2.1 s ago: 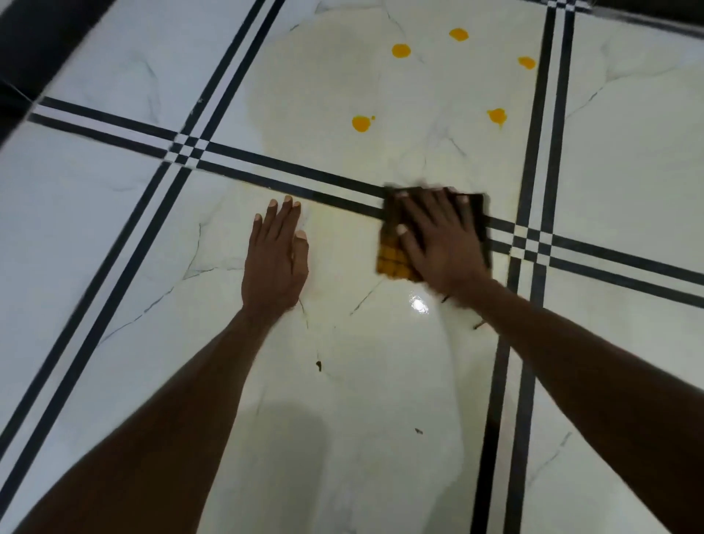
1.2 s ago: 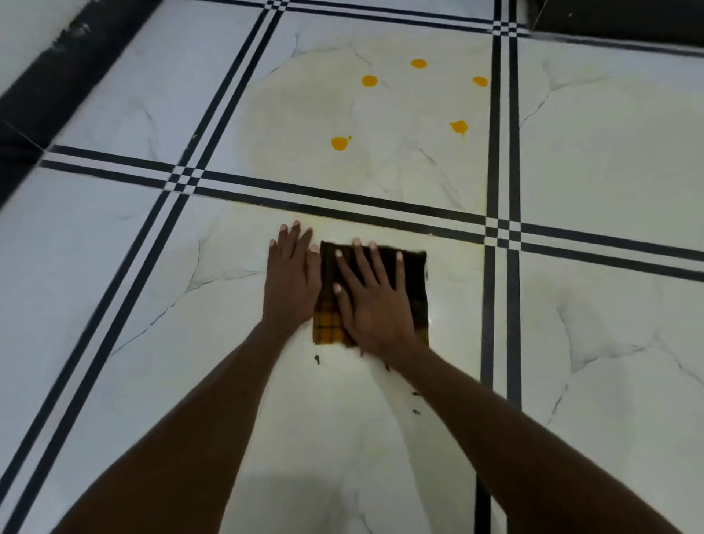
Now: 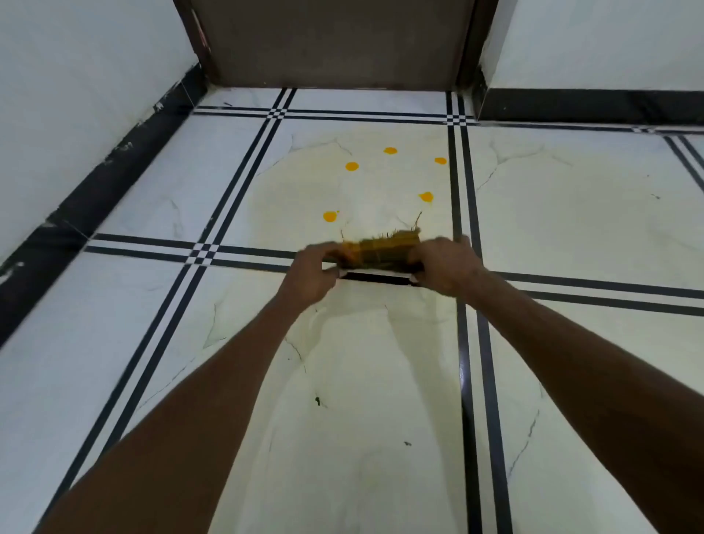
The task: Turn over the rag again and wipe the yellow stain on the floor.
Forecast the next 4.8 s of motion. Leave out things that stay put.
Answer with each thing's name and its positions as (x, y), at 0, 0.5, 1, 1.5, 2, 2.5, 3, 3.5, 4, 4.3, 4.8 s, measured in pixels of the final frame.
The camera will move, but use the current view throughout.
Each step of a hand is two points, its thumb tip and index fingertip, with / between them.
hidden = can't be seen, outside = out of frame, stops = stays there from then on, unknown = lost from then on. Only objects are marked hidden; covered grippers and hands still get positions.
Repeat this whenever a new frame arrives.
yellow and dark plaid rag: (380, 255) (389, 282) (385, 282) (387, 257) (416, 178) (446, 161) (435, 166) (397, 177) (380, 206) (343, 189) (361, 170)
left hand: (342, 272)/(348, 263) (337, 265)/(333, 268) (324, 237)/(318, 233) (304, 211)/(302, 202) (308, 200)/(304, 189) (308, 199)/(305, 187) (310, 198)/(305, 187) (306, 199)/(303, 187) (306, 195)/(300, 186) stops
right hand: (414, 272)/(411, 265) (388, 269)/(388, 265) (372, 273)/(377, 253) (371, 242)/(385, 219) (410, 163)/(429, 153) (428, 152)/(439, 142) (416, 164)/(418, 150) (381, 183)/(371, 168) (361, 212)/(352, 196) (319, 188)/(319, 174) (337, 169)/(344, 158)

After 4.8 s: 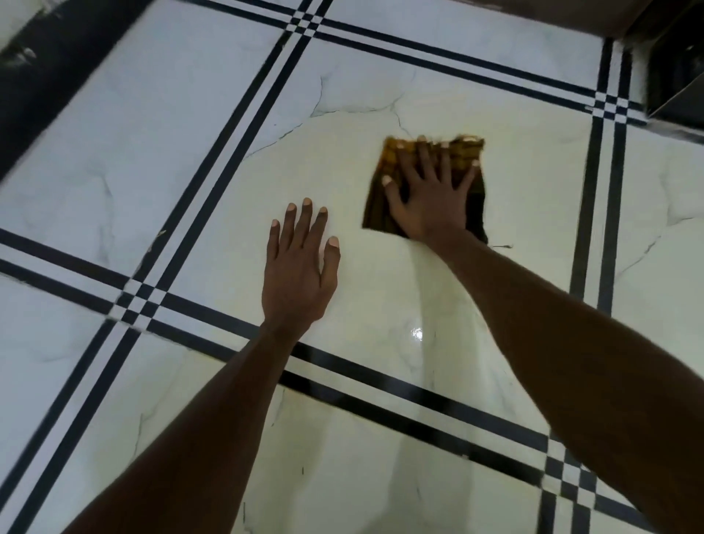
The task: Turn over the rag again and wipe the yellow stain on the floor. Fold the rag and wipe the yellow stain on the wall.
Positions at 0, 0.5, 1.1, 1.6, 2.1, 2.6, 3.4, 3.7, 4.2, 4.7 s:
yellow and dark plaid rag: (427, 187) (541, 197) (513, 371) (453, 278) (456, 317) hidden hidden hidden hidden hidden
left hand: (331, 239)/(321, 210) (332, 241)/(321, 208) (326, 240)/(320, 211) (347, 253)/(325, 222) (455, 293)/(430, 284) unknown
right hand: (387, 180)/(401, 153) (508, 179)/(523, 153) (482, 345)/(507, 306) (425, 267)/(433, 234) (518, 282)/(501, 256) unknown

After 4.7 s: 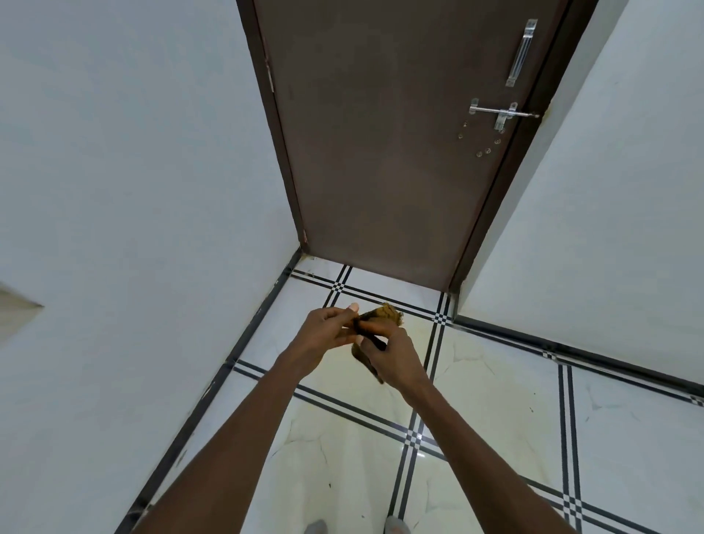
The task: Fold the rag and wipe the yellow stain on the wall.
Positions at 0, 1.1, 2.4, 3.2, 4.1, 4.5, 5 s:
yellow and dark plaid rag: (374, 335) (360, 322) (331, 341) (336, 324) (338, 315) (351, 307) (370, 337)
left hand: (356, 308)/(362, 319) (337, 281)/(339, 287) (305, 325)/(313, 342) (307, 298)/(307, 303) (314, 311)/(305, 297) (310, 278)/(321, 293) (341, 304)/(314, 289)
right hand: (362, 335)/(356, 321) (385, 348)/(381, 346) (344, 306)/(331, 311) (362, 292)/(356, 296) (384, 294)/(375, 296) (387, 272)/(376, 277) (392, 299)/(392, 290)

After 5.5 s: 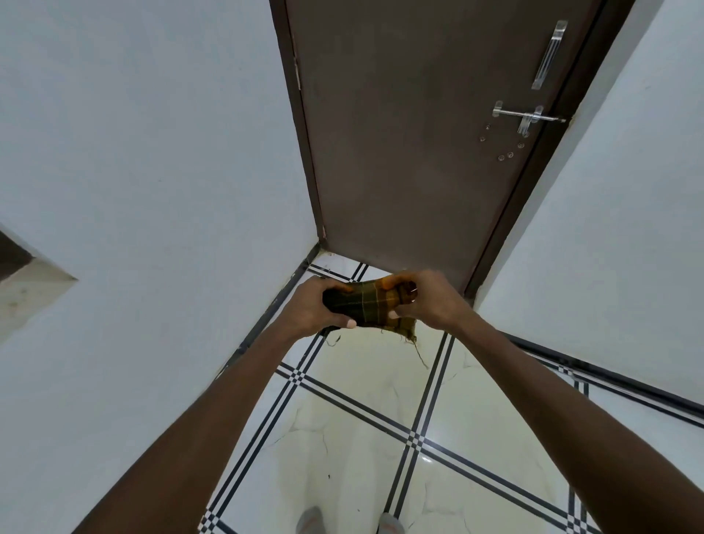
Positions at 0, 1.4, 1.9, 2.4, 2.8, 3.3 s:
yellow and dark plaid rag: (368, 305) outside hidden hidden hidden hidden
left hand: (354, 324)/(348, 291) outside unknown
right hand: (390, 311)/(386, 286) outside unknown

